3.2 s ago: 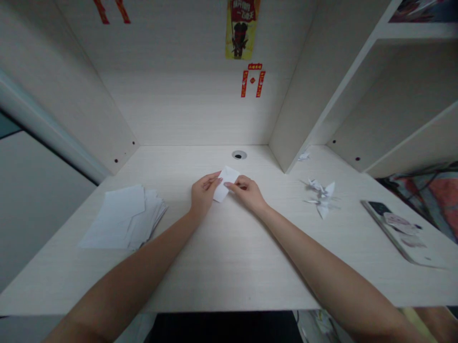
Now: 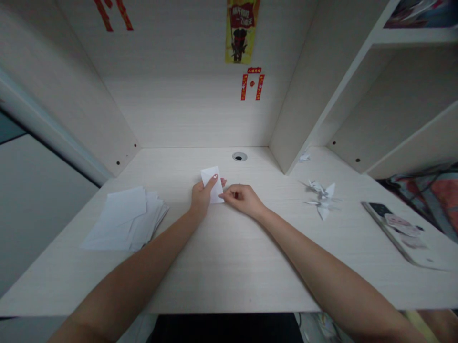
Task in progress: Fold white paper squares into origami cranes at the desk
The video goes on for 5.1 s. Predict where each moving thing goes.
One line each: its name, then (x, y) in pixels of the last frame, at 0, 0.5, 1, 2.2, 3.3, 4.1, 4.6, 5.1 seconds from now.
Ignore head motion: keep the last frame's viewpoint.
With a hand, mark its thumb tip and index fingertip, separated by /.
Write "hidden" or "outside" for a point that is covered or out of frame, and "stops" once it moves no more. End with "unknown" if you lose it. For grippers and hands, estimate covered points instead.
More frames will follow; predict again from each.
folded white paper square: (213, 185) (210, 184) (212, 182) (224, 180) (225, 176) (226, 182) (228, 184) (230, 191)
left hand: (218, 176)/(222, 180) (214, 174)/(218, 179) (212, 173)/(218, 176) (225, 182)/(228, 179) (225, 184)/(228, 183) (225, 183)/(225, 179) (223, 182)/(224, 179) (212, 180)/(224, 182)
right hand: (221, 196)/(227, 203) (222, 197)/(227, 203) (229, 187)/(229, 191) (230, 185)/(226, 178) (231, 187)/(231, 173) (235, 181)/(232, 184) (239, 183)/(235, 180) (246, 173)/(235, 182)

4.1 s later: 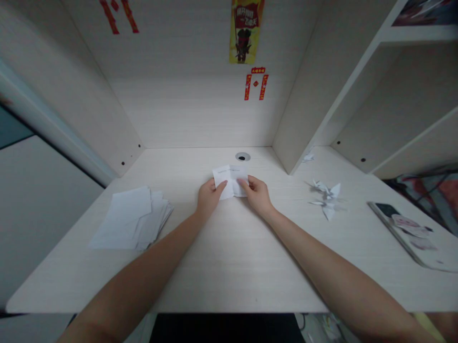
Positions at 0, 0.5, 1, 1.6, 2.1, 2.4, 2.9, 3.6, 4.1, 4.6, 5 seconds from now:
folded white paper square: (230, 182) (232, 184) (235, 191) (234, 190) (233, 188) (233, 185) (231, 182) (235, 180) (234, 183) (235, 184) (237, 188)
left hand: (230, 183)/(229, 179) (228, 182)/(228, 179) (216, 180)/(229, 182) (231, 185)/(229, 179) (227, 182)/(228, 180) (224, 179)/(227, 178) (219, 177)/(224, 175) (221, 179)/(223, 170) (223, 179)/(220, 168) (229, 183)/(215, 168) (236, 188)/(229, 173)
right hand: (240, 181)/(237, 183) (243, 183)/(239, 180) (251, 173)/(239, 182) (235, 185)/(234, 184) (237, 181)/(234, 182) (243, 177)/(241, 179) (248, 173)/(244, 171) (249, 172)/(248, 169) (243, 177)/(246, 168) stops

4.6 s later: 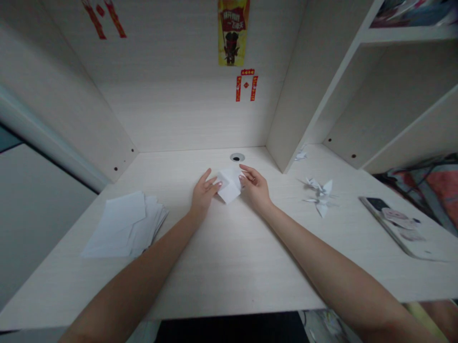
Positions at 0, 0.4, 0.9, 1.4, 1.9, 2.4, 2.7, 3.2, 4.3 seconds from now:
left hand: (223, 184)/(210, 170) (230, 189)/(223, 174) (232, 192)/(230, 183) (228, 188)/(227, 182) (223, 183)/(222, 179) (223, 184)/(224, 180) (223, 185)/(226, 181) (223, 186)/(225, 184) (221, 182)/(222, 180)
right hand: (240, 176)/(240, 167) (240, 177)/(238, 168) (237, 179)/(236, 171) (236, 179)/(233, 174) (231, 186)/(229, 180) (232, 183)/(232, 182) (232, 183)/(232, 182) (231, 183)/(230, 182) (225, 190)/(229, 171)

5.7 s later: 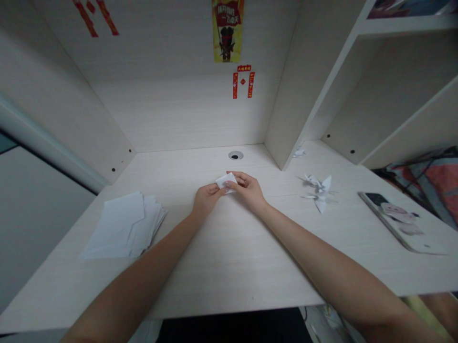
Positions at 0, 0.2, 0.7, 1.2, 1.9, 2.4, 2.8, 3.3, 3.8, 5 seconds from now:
left hand: (230, 189)/(230, 186) (231, 189)/(230, 187) (230, 188)/(230, 193) (230, 189)/(230, 195) (233, 191)/(233, 195) (231, 189)/(232, 187) (231, 189)/(232, 189) (232, 190)/(231, 198) (226, 184)/(227, 189) (228, 186)/(228, 191)
right hand: (227, 184)/(227, 175) (228, 182)/(226, 180) (228, 182)/(227, 182) (228, 182)/(228, 184) (234, 176)/(236, 189) (229, 183)/(229, 186) (229, 182)/(231, 189) (234, 177)/(235, 186) (230, 179)/(229, 178) (233, 179)/(235, 184)

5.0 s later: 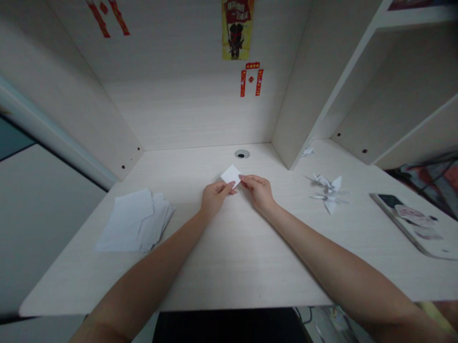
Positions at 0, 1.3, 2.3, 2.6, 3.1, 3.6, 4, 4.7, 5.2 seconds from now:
folded white paper square: (231, 177) (228, 175) (230, 178) (231, 172) (226, 174) (229, 178) (229, 177) (231, 187) (230, 179)
left hand: (235, 184)/(235, 190) (230, 183)/(229, 191) (204, 170)/(209, 172) (212, 172)/(220, 174) (227, 179)/(228, 185) (228, 179)/(228, 185) (229, 179)/(229, 182) (231, 183)/(228, 190) (227, 180)/(220, 170)
right hand: (240, 177)/(242, 183) (230, 188)/(230, 191) (230, 191)/(235, 195) (230, 186)/(231, 190) (232, 183)/(232, 184) (232, 187)/(230, 177) (231, 186)/(231, 176) (235, 182)/(238, 175) (234, 185)/(232, 179)

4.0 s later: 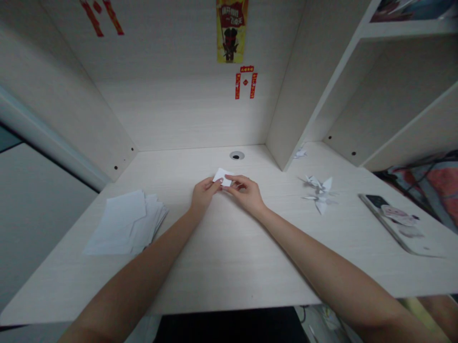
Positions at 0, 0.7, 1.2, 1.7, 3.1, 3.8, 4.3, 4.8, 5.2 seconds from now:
folded white paper square: (223, 178) (225, 188) (224, 180) (222, 180) (226, 179) stops
left hand: (222, 180)/(223, 183) (225, 184)/(222, 191) (221, 181)/(214, 172) (218, 179)/(216, 173) (223, 183)/(223, 180) (224, 183)/(222, 179) (224, 184)/(222, 181) (228, 185)/(224, 183) (228, 184)/(227, 190)
right hand: (225, 188)/(225, 178) (229, 183)/(232, 176) (228, 186)/(226, 180) (224, 193)/(222, 182) (230, 181)/(229, 179) (231, 181)/(236, 181) stops

